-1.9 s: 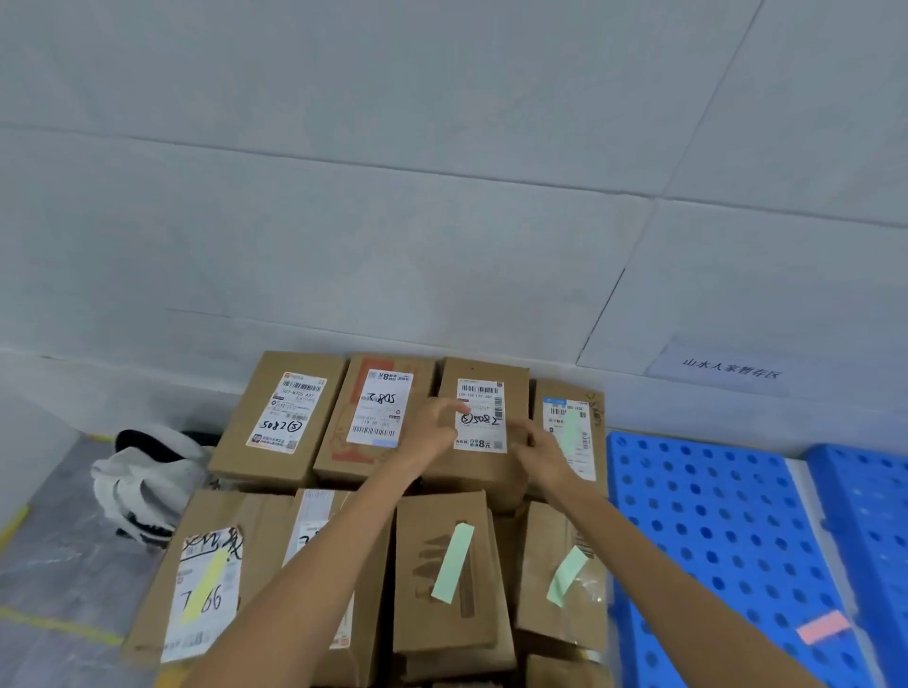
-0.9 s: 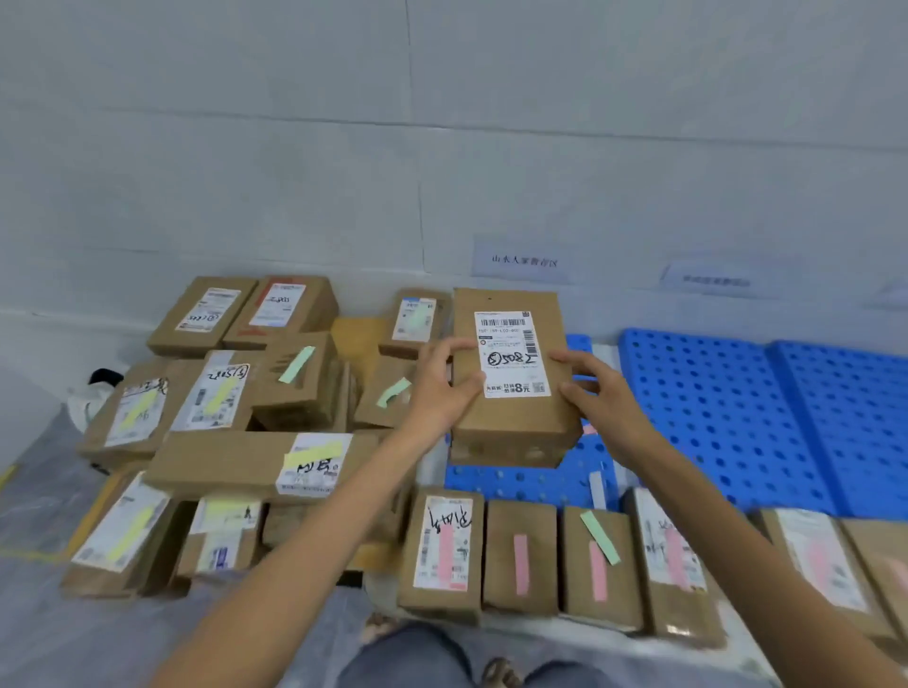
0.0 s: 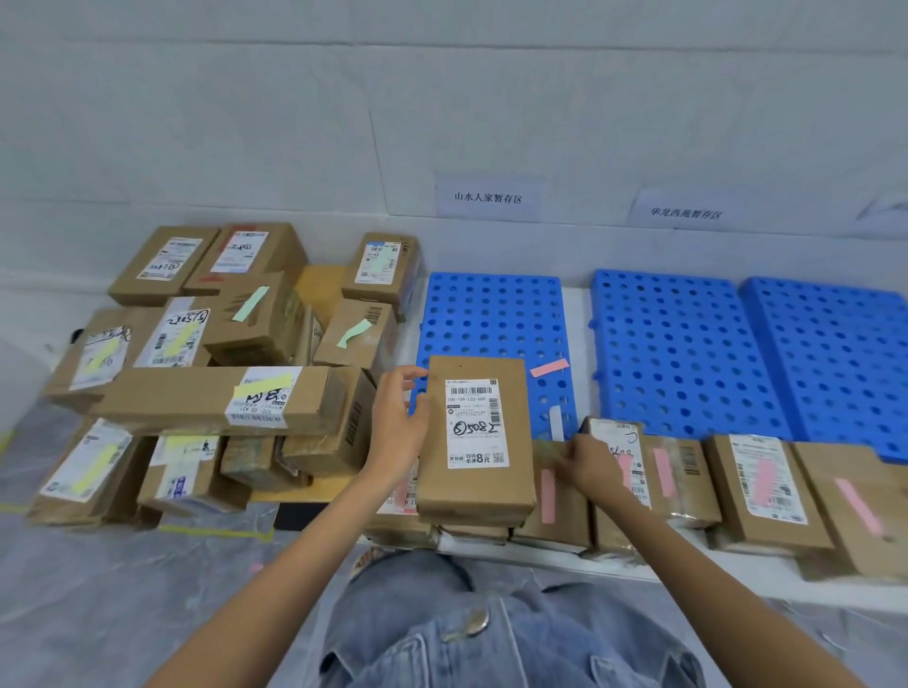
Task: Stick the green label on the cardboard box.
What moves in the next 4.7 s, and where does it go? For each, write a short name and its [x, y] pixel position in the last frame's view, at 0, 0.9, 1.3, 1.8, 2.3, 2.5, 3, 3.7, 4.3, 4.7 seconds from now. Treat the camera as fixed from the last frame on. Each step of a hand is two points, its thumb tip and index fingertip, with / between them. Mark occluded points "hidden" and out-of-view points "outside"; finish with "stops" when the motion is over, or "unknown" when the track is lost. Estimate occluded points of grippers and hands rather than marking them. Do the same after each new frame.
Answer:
green label strip: hidden [538, 360] [546, 351] [536, 341] [554, 332] [554, 332] [541, 325] [550, 315] [515, 322] [468, 368]
left hand: [425, 392]/[429, 374] [516, 378]/[505, 371] [517, 390]/[522, 389] [504, 390]/[512, 395] [512, 375]/[522, 373] [515, 381]/[522, 381] [515, 369]/[513, 373] [500, 375]/[503, 372] [478, 382]/[482, 387] [439, 380]/[436, 382]
right hand: [553, 454]/[568, 462] [527, 391]/[524, 399] [519, 395]/[524, 402] [518, 378]/[529, 388] [534, 366]/[540, 384] [538, 370]/[538, 388] [524, 364]/[537, 382] [522, 355]/[521, 379] [484, 384]/[490, 391] [538, 390]/[535, 403]

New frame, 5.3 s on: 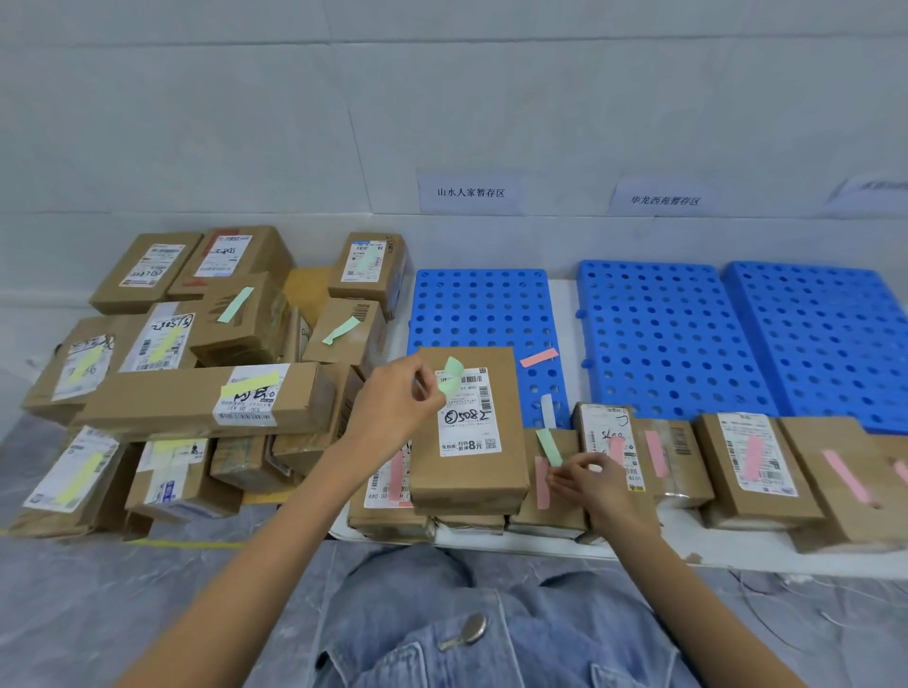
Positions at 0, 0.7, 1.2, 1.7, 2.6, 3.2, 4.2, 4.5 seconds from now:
plain cardboard box with white shipping label: [468, 424] [468, 424] [468, 424] [451, 396] [265, 213] [279, 245] [302, 264] [302, 264]
cardboard box with red print: [230, 261] [230, 261] [230, 261] [230, 261] [230, 261] [230, 261] [175, 118] [336, 183]
green label strip: [450, 379] [475, 390] [470, 404] [303, 252] stops
green label strip: [549, 447] hidden hidden hidden hidden hidden hidden [452, 390]
left hand: [435, 391]/[432, 395] [460, 416]/[459, 418] [459, 446]/[477, 423] [451, 398]/[421, 350] [249, 223]/[246, 192] [235, 241]/[239, 217] [128, 137]/[125, 98] [312, 215]/[309, 188]
right hand: [565, 469]/[565, 464] [466, 388]/[469, 371] [458, 385]/[480, 354] [482, 399]/[502, 371] [310, 227]/[314, 194] [296, 241]/[291, 231] [227, 144]/[215, 119] [390, 208]/[375, 173]

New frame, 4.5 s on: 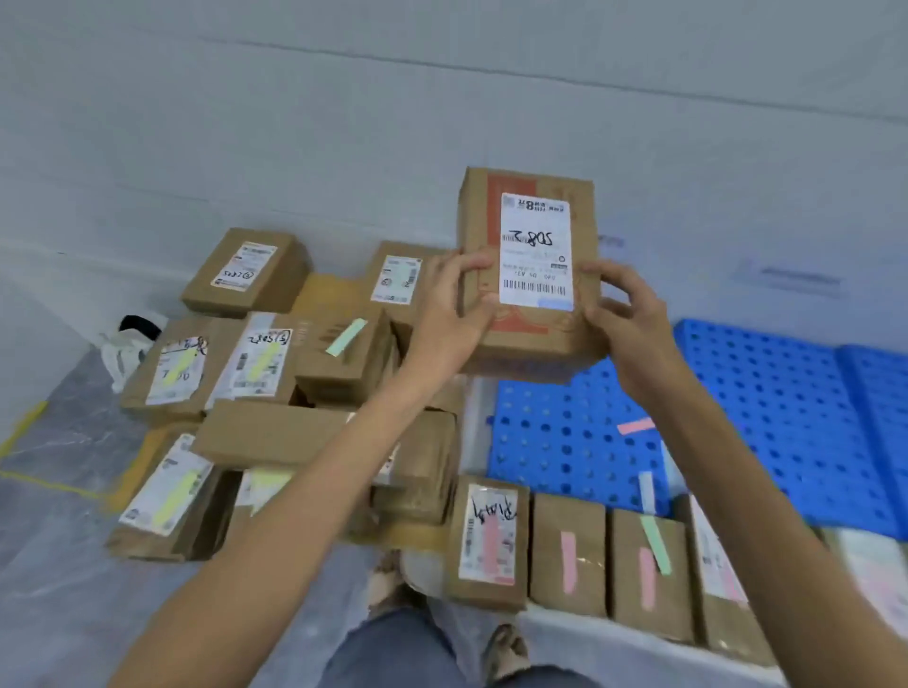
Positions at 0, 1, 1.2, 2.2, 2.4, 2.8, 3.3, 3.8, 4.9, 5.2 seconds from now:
cardboard box with red print: [531, 270] [592, 510] [592, 520] stops
green label strip: [655, 545] [696, 528] [732, 513] [767, 512] [776, 493] [769, 478] [772, 461] hidden [687, 453] [687, 453]
left hand: [494, 297]/[494, 266] [585, 499]/[597, 484] [696, 513]/[696, 494] [759, 549]/[761, 552] [766, 570]/[777, 566] [743, 545]/[767, 558] [784, 566]/[806, 575] [736, 549]/[763, 568] [646, 410]/[663, 413] [671, 383]/[689, 386]
right hand: [588, 307]/[579, 266] [678, 537]/[702, 560] [705, 523]/[721, 550] [764, 572]/[772, 594] [764, 567]/[787, 595] [782, 540]/[817, 499] [815, 548]/[808, 534] [778, 555]/[856, 563] [746, 468]/[741, 474] [700, 465]/[711, 473]

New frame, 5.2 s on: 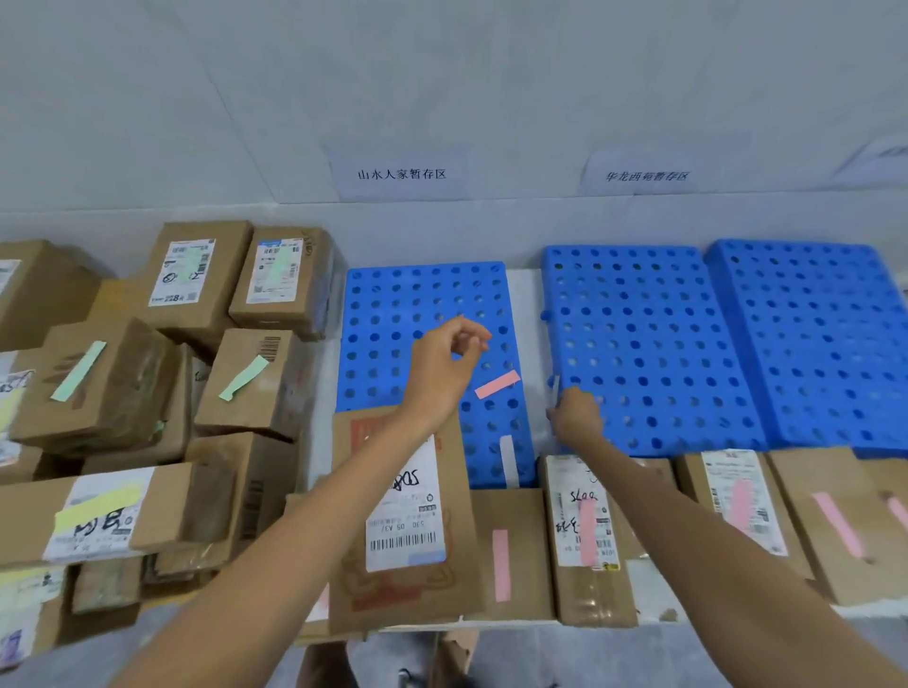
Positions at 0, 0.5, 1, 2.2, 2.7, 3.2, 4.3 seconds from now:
green label strip: [556, 392] [543, 393] [530, 394] [442, 461] [395, 505] [396, 495] [371, 474]
left hand: [471, 341]/[488, 341] [471, 339]/[490, 340] [452, 346]/[471, 347] [396, 592]/[412, 577] [364, 603]/[368, 637] [346, 618]/[353, 658] [331, 610]/[326, 613]
right hand: [557, 408]/[563, 418] [544, 412]/[540, 410] [540, 412]/[537, 413] [409, 533]/[437, 548] [371, 632]/[428, 681] [350, 652]/[342, 673] [323, 640]/[303, 675]

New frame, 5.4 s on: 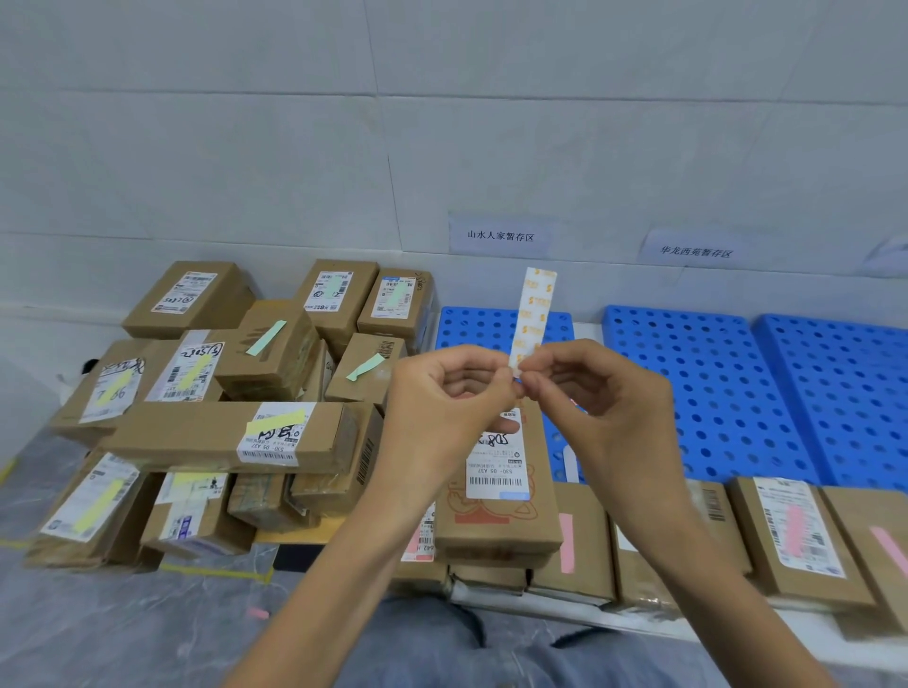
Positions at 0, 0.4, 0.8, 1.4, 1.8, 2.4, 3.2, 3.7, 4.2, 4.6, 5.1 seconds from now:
cardboard box with red print: [497, 475] [497, 475] [497, 475] [497, 475] [497, 475] [497, 475] [497, 475] [497, 475] [412, 231] [224, 195] [240, 281]
green label strip: [532, 319] [531, 324] [525, 331] [475, 395] [455, 403] [495, 439] [492, 447] [255, 287] stops
white backing paper strip: hidden hidden hidden [545, 405] [549, 456] stops
left hand: [509, 375]/[514, 370] [514, 380]/[520, 376] [503, 391]/[512, 390] [441, 410]/[441, 413] [436, 429]/[436, 434] [474, 469]/[484, 458] [479, 488]/[490, 472] [474, 458]/[476, 427] [398, 242]/[360, 198] [208, 193]/[191, 166] [197, 258]/[196, 249]
right hand: [519, 380]/[522, 366] [529, 383]/[526, 369] [510, 394]/[515, 386] [576, 411]/[573, 421] [618, 494]/[600, 500] [506, 442]/[501, 421] [486, 421]/[484, 407] [497, 406]/[525, 374] [437, 243]/[470, 180] [238, 203]/[282, 163] [247, 270]/[250, 262]

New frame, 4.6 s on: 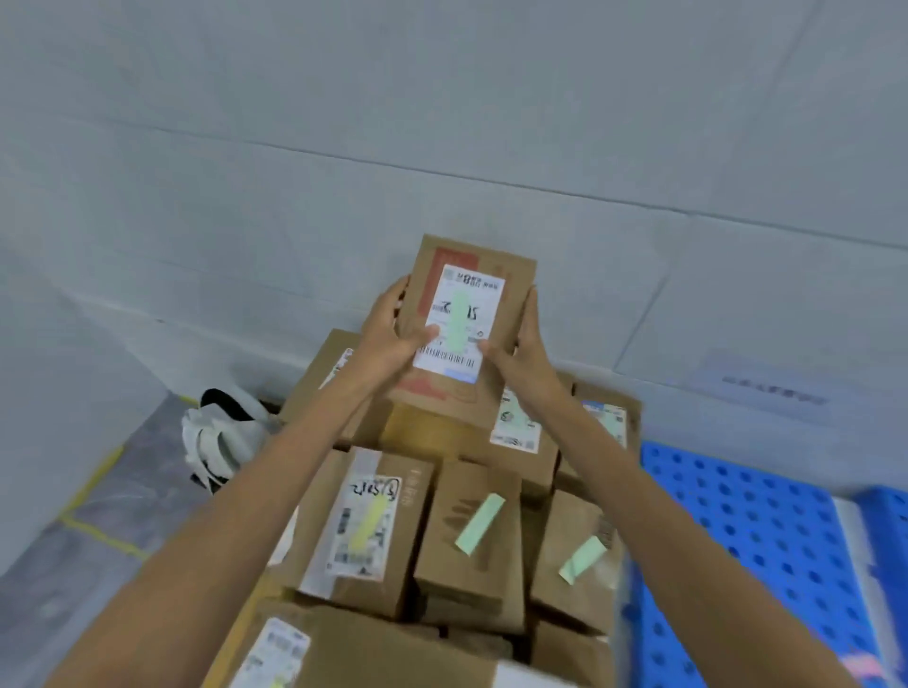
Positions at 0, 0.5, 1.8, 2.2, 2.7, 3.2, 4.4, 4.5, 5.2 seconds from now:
cardboard box with red print: [460, 329] [419, 391] [431, 397] stops
cardboard box with orange-logo shipping label: [329, 374] [329, 374] outside outside stops
pink label strip: [863, 665] [863, 665] [863, 665] [863, 665] [853, 671] [834, 649] outside outside outside
left hand: [440, 326]/[419, 280] [376, 358]/[374, 343] outside/[861, 633] outside outside/[791, 655] outside/[816, 662] outside outside outside
right hand: [476, 342]/[534, 287] [434, 384]/[433, 368] outside outside [894, 686]/outside [903, 687]/outside outside outside outside

